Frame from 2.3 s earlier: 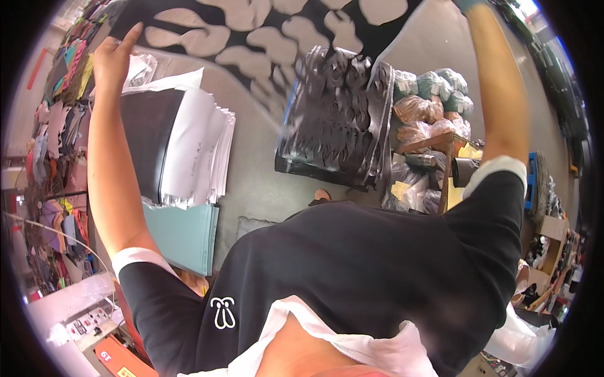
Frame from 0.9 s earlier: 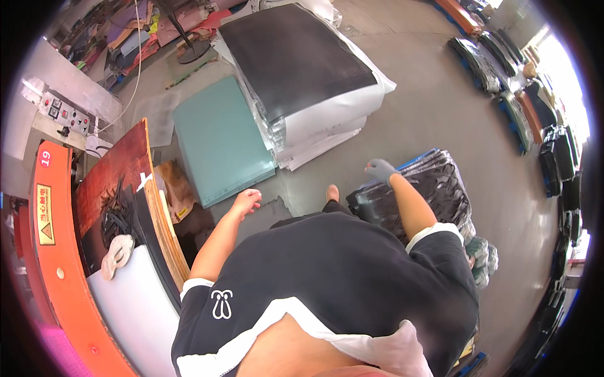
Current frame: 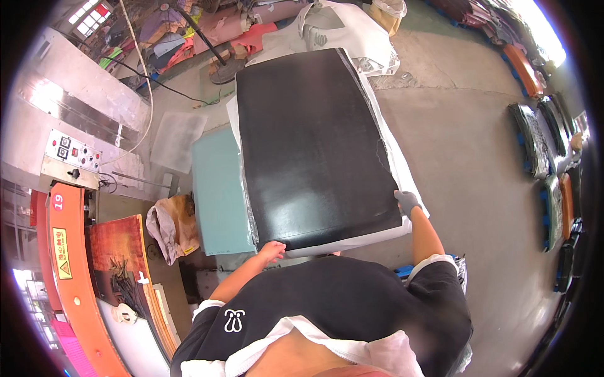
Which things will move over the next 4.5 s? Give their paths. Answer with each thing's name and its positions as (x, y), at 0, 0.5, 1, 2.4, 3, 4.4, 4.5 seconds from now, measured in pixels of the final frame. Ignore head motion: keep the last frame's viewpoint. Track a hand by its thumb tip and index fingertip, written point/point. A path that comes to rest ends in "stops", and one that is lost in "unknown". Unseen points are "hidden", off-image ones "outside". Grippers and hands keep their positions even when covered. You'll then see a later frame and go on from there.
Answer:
glossy black rubber sheet: (313, 146) (304, 143) (300, 131) (297, 148) (290, 160) (286, 254) (262, 268)
left hand: (284, 246)/(284, 247) (336, 198)/(325, 180) (334, 177)/(326, 180) (283, 136)/(277, 131) (223, 195)/(229, 201) outside outside
right hand: (395, 194)/(396, 200) (333, 159)/(336, 170) (370, 111)/(367, 115) (341, 154)/(344, 154) (342, 212)/(345, 206) outside outside

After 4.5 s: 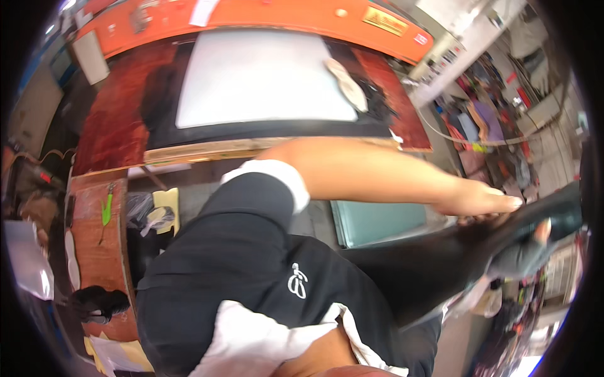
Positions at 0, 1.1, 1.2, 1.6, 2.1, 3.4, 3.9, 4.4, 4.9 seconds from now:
glossy black rubber sheet: (439, 264) (233, 77) (234, 71) (228, 59) (251, 55) (234, 53) (238, 74) (111, 143) (111, 143)
left hand: (513, 213)/(506, 219) (174, 117)/(181, 117) (177, 108)/(183, 110) (183, 106)/(172, 102) (178, 119)/(181, 123) (218, 79)/(209, 71) (175, 127)/(160, 117) (119, 233)/(102, 239) unknown
right hand: (510, 224)/(512, 211) (297, 122)/(308, 107) (296, 108)/(305, 93) (278, 84)/(287, 77) (284, 110)/(296, 100) (290, 87)/(296, 75) (288, 78)/(296, 71) (161, 109)/(154, 98) (62, 214)/(49, 202)

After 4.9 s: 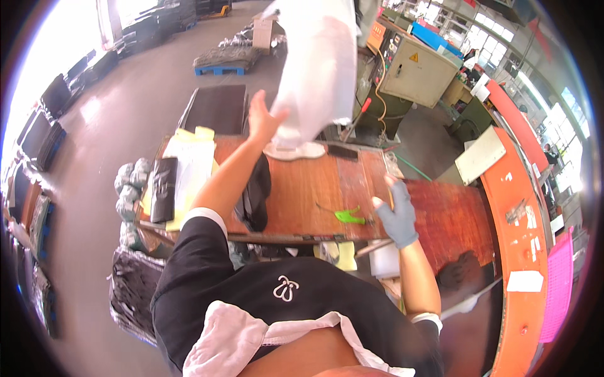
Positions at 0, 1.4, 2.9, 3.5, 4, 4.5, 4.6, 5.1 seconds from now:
bundle of translucent plastic bags: (316, 61) (319, 56) (298, 52) stops
single clear plastic bag: hidden (322, 138) (316, 217) (324, 190) (303, 196) (324, 193) (335, 187) (320, 180)
left hand: (285, 112)/(263, 93) (298, 88)/(296, 77) (318, 256)/(319, 251) (336, 201)/(342, 210) (326, 202)/(327, 214) (315, 172)/(311, 185) (316, 170)/(313, 182) (323, 205)/(321, 209)
right hand: (373, 202)/(386, 179) (308, 188)/(320, 191) (349, 222)/(346, 226) (361, 209)/(351, 215) (317, 221)/(331, 212) (352, 222)/(351, 227) (362, 221)/(358, 228) (326, 219)/(330, 220)

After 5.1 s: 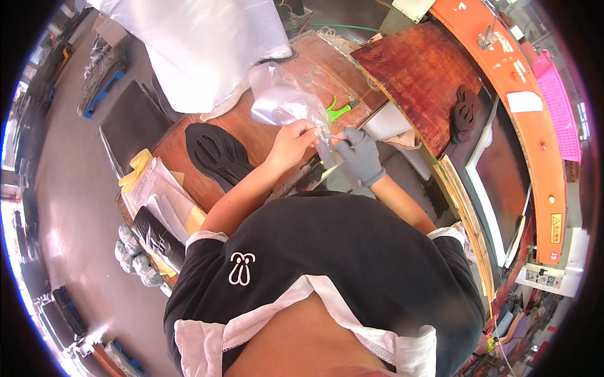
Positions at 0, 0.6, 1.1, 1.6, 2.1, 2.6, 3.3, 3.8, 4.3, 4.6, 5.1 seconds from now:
single clear plastic bag: (294, 108) (328, 122) (305, 126) (338, 137) (364, 134) (394, 139) (375, 180) (355, 195) (328, 202) (259, 187) (207, 198)
left hand: (317, 131)/(317, 135) (277, 146)/(276, 148) (286, 104)/(267, 77) (273, 127)/(276, 120) (334, 138)/(330, 118) (343, 106)/(332, 76) (324, 173)/(319, 166) (304, 191)/(301, 184) (273, 215)/(267, 176) (187, 208)/(180, 186) (158, 186)/(147, 171)
right hand: (332, 143)/(336, 141) (394, 101)/(393, 101) (344, 113)/(344, 119) (395, 137)/(392, 136) (397, 123)/(392, 121) (449, 146)/(454, 139) (411, 204)/(409, 195) (398, 212)/(402, 201) (383, 215)/(385, 206) (360, 229)/(375, 226) (282, 232)/(283, 221)

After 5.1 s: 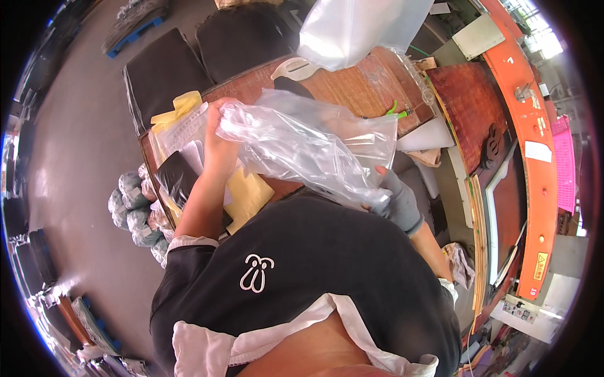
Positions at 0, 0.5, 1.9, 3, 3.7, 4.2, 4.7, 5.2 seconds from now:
single clear plastic bag: (310, 151) (288, 142) (312, 148) (307, 138) (308, 135) (301, 131) (301, 138) (292, 135)
stack of black cut soles: (300, 99) (300, 99) (313, 143) (307, 129) (308, 127) (302, 122) stops
left hand: (245, 123)/(237, 102) (218, 107)/(223, 97) (290, 93)/(292, 96) (271, 115)/(274, 122) (279, 88)/(273, 83) (279, 73)/(279, 74) stops
right hand: (370, 202)/(374, 192) (360, 183)/(350, 187) (341, 170)/(331, 172) (339, 196)/(345, 196) (353, 167)/(352, 166) (342, 159)/(339, 161) (346, 160)/(349, 162) (319, 143)/(325, 118)

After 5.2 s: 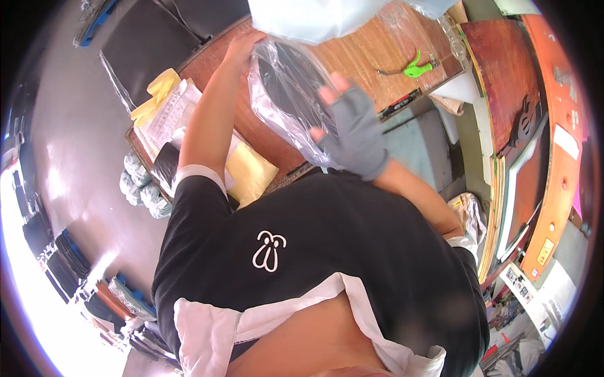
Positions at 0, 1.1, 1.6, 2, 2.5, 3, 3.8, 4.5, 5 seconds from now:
single clear plastic bag: (293, 102) (306, 102) (319, 95) (333, 94) (334, 92) (348, 86) (337, 103) (295, 117) (299, 110)
stack of black cut soles: (295, 94) (307, 92) (321, 83) (336, 89) (337, 86) (346, 82) (303, 107) (296, 117) (291, 124)
left hand: (262, 32)/(263, 33) (281, 55)/(255, 39) (310, 77)/(288, 65) (301, 81)/(273, 95) (275, 86)/(289, 82) (303, 77)/(299, 76) (291, 71)/(266, 64) (323, 98)/(297, 76) (321, 108)/(305, 89)
right hand: (324, 127)/(330, 95) (303, 119)/(297, 82) (338, 104)/(335, 64) (363, 90)/(365, 54) (362, 86)/(359, 63) (371, 66)/(367, 61) (337, 92)/(324, 89) (318, 48)/(310, 47) (330, 3)/outside

